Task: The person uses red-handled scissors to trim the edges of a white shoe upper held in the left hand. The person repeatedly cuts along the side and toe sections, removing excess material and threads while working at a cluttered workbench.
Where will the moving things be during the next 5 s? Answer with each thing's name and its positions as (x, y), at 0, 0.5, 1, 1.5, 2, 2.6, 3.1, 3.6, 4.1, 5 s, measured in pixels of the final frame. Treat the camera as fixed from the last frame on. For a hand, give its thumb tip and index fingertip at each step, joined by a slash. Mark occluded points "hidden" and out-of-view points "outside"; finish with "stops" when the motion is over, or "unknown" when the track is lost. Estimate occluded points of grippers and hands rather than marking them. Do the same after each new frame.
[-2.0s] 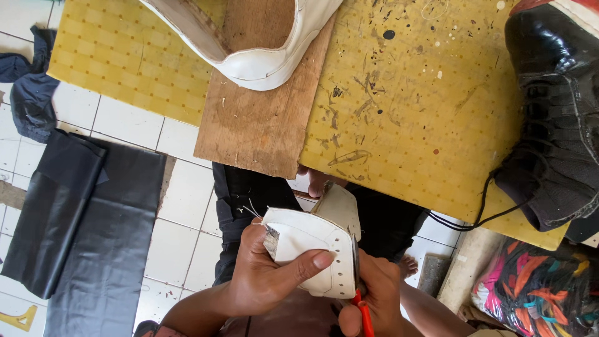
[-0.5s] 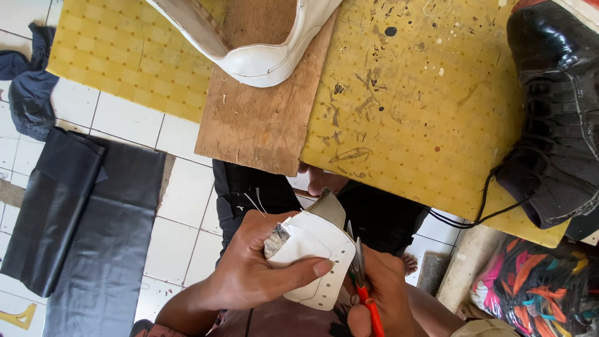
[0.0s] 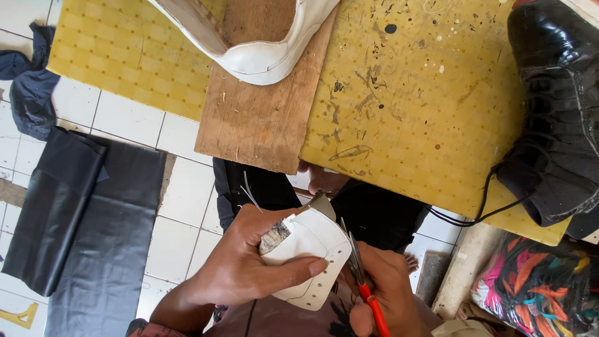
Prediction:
red and green handled scissors: (361, 281) (362, 281) (361, 280) (359, 281) (362, 282) (374, 285) (364, 274) (362, 280) (366, 280) (375, 283)
white leather shoe upper: (309, 249) (306, 251) (304, 250) (304, 252) (307, 255) (318, 261) (313, 246) (297, 249) (296, 248) (309, 252)
left hand: (327, 266)/(316, 259) (323, 266)/(310, 263) (326, 267)/(309, 265) (326, 274)/(310, 268) (326, 278)/(326, 267) (328, 263)/(316, 272) (303, 240)/(314, 242) (287, 248)/(304, 253) (287, 249)/(299, 255) (315, 256)/(317, 260)
right hand: (366, 327)/(334, 264) (368, 329)/(362, 291) (364, 323)/(358, 292) (365, 326)/(361, 296) (371, 323)/(338, 285) (346, 309)/(341, 277) (334, 335)/(355, 249) (321, 327)/(359, 256) (328, 318)/(364, 262) (331, 330)/(372, 261)

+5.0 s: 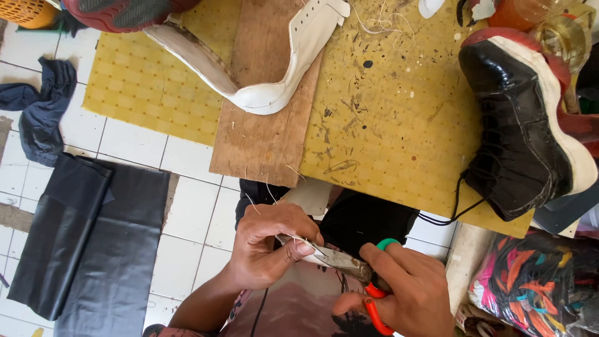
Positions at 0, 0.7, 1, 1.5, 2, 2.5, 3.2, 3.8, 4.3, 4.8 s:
red and green handled scissors: (365, 274) (379, 275) (382, 261) (378, 256) (418, 225) (395, 95) (405, 93) (378, 160) (368, 184) (372, 229)
white leather shoe upper: (309, 247) (329, 249) (335, 234) (316, 200) (370, 140) (388, 71) (331, 86) stops
white leather shoe upper: (262, 96) (262, 96) (262, 96) (262, 96) (262, 96) (262, 96) (247, 118) (303, 209) (260, 147) (301, 148)
left hand: (314, 249)/(316, 254) (328, 245)/(330, 247) (339, 229)/(344, 233) (281, 156)/(294, 154) (287, 118)/(302, 89) (265, 134)/(258, 120) (272, 134)/(259, 119) (178, 209)/(197, 174) (297, 181)/(270, 136) (345, 200)/(286, 107)
right hand: (330, 315)/(362, 257) (347, 319)/(370, 260) (351, 306)/(373, 243) (340, 260)/(356, 235) (377, 232)/(392, 205) (359, 109)/(389, 87) (354, 104)/(386, 95) (345, 161)/(328, 138) (363, 209)/(341, 185) (379, 283)/(353, 240)

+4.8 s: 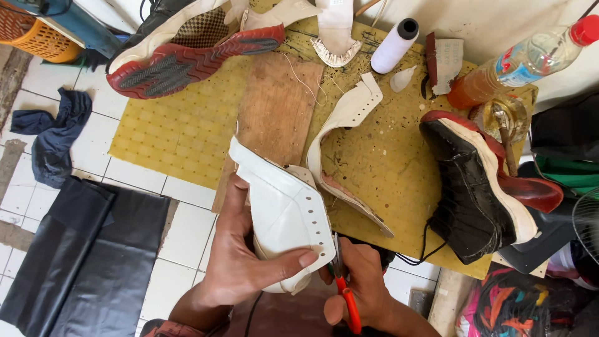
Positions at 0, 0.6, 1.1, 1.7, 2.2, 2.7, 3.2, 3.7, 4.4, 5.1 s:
red and green handled scissors: (340, 274) (344, 278) (347, 277) (347, 275) (348, 282) (353, 279) (353, 277) (352, 282) (353, 277) (343, 275)
white leather shoe upper: (285, 215) (294, 219) (297, 218) (297, 221) (299, 222) (307, 227) (308, 226) (308, 230) (308, 235) (295, 246)
left hand: (315, 256)/(276, 184) (319, 258)/(283, 194) (323, 259)/(290, 192) (323, 258)/(291, 193) (317, 248)/(295, 187) (326, 255)/(303, 196) (328, 252)/(305, 193) (329, 249)/(310, 197) (330, 255)/(315, 213) (310, 262)/(296, 242)
right hand: (338, 320)/(328, 281) (351, 323)/(320, 275) (352, 321)/(331, 277) (343, 316)/(341, 283) (358, 327)/(332, 283) (352, 321)/(342, 277) (347, 314)/(345, 279) (354, 325)/(336, 272) (346, 315)/(343, 275) (318, 328)/(334, 259)

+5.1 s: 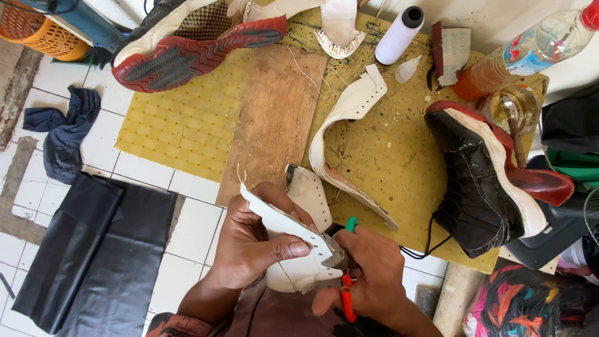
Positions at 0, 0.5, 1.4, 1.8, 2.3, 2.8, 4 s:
red and green handled scissors: (344, 265) (339, 271) (341, 271) (343, 272) (349, 279) (356, 278) (360, 279)
left hand: (310, 250)/(296, 231) (298, 257)/(283, 235) (301, 263)/(286, 241) (309, 262)/(296, 240) (320, 261)/(307, 236) (332, 262)/(324, 238) (326, 260)/(325, 242)
right hand: (318, 316)/(335, 249) (312, 330)/(329, 254) (314, 330)/(335, 250) (319, 326)/(334, 258) (358, 336)/(329, 259) (366, 333)/(344, 272) outside/(342, 277)

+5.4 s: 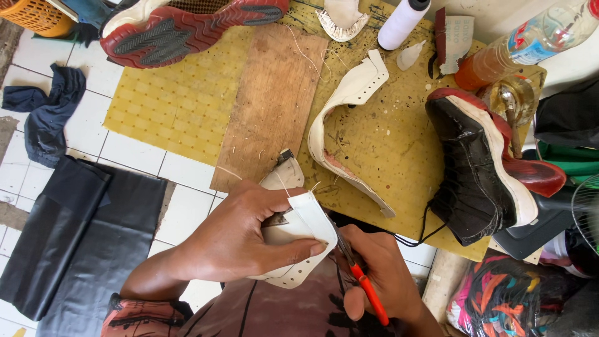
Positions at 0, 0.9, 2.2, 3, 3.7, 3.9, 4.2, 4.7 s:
red and green handled scissors: (352, 262) (353, 260) (350, 263) (345, 260) (362, 263) (369, 266) (371, 271) (372, 272)
white leather shoe upper: (298, 229) (299, 227) (300, 230) (304, 240) (295, 244) (297, 251) (300, 255) (298, 257)
left hand: (324, 248)/(338, 216) (319, 246)/(318, 184) (326, 246)/(332, 194) (335, 255)/(328, 235) (291, 251)/(303, 247) (290, 251)/(306, 255) (291, 258)/(310, 256) (292, 258)/(309, 255)
right hand: (357, 313)/(336, 258) (367, 305)/(351, 276) (352, 307)/(348, 271) (341, 302)/(332, 257) (334, 312)/(348, 243) (342, 313)/(357, 243) (344, 308)/(363, 243) (342, 306)/(363, 245)

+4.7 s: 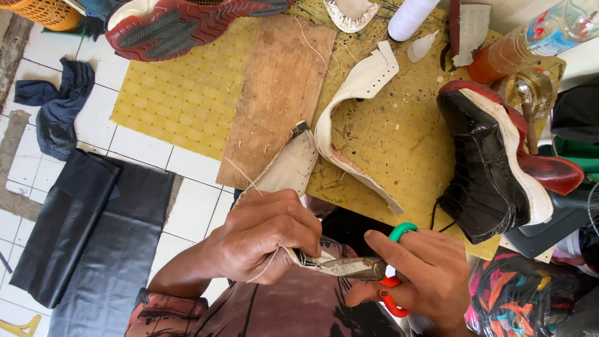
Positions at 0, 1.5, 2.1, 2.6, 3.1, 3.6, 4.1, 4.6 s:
red and green handled scissors: (379, 270) (375, 262) (349, 248) (349, 251) (374, 266) (371, 265) stops
white leather shoe upper: (304, 255) (304, 254) (304, 234) (304, 237) (293, 253) stops
left hand: (298, 256)/(315, 253) (306, 258)/(317, 254) (298, 224)/(295, 225) (312, 242)/(301, 226) (299, 252)/(297, 247) (288, 253)/(291, 250) (286, 255)/(290, 253) (293, 249)/(294, 255)
right hand: (348, 303)/(370, 242) (352, 311)/(363, 239) (312, 252)/(317, 235) (324, 280)/(324, 236) (355, 322)/(361, 247) (347, 311)/(360, 244) (347, 308)/(362, 247) (346, 315)/(366, 245)

